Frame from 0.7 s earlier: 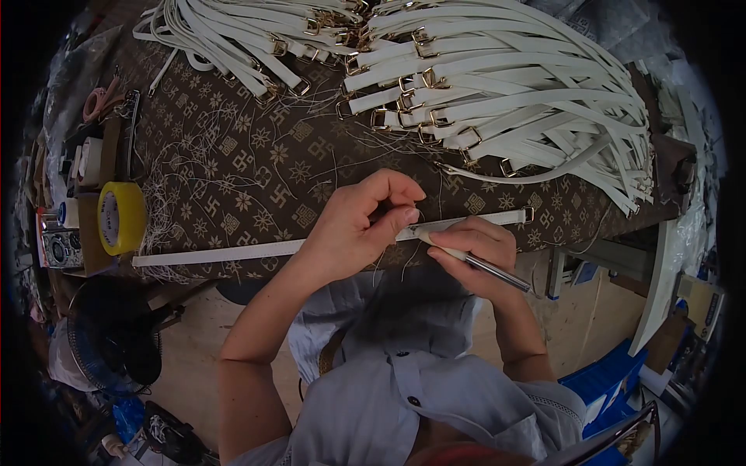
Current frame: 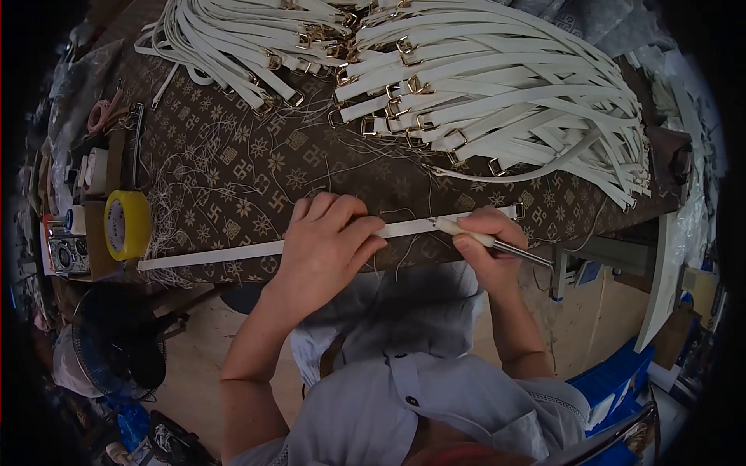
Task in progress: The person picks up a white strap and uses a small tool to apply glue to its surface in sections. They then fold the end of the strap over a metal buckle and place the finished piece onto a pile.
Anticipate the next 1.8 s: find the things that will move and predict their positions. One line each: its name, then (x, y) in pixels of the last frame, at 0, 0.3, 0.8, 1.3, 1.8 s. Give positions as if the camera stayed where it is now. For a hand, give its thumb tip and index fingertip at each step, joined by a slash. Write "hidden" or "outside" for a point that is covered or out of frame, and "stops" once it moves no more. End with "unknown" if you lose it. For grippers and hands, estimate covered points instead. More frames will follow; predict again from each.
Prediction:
white strap with gold buckle: (280, 247) (271, 246) (321, 235) (312, 236) (304, 237)
metal pen-like tool with white tip: (490, 241) (506, 246) (497, 226) (485, 253) (474, 255)
left hand: (375, 243)/(377, 223) (374, 235)/(377, 228) (420, 238)/(419, 222) (412, 226)/(401, 220) (407, 219)/(399, 211)
right hand: (452, 241)/(458, 224) (469, 238)/(476, 221) (465, 214)/(469, 197) (446, 250)/(452, 234) (434, 253)/(438, 237)

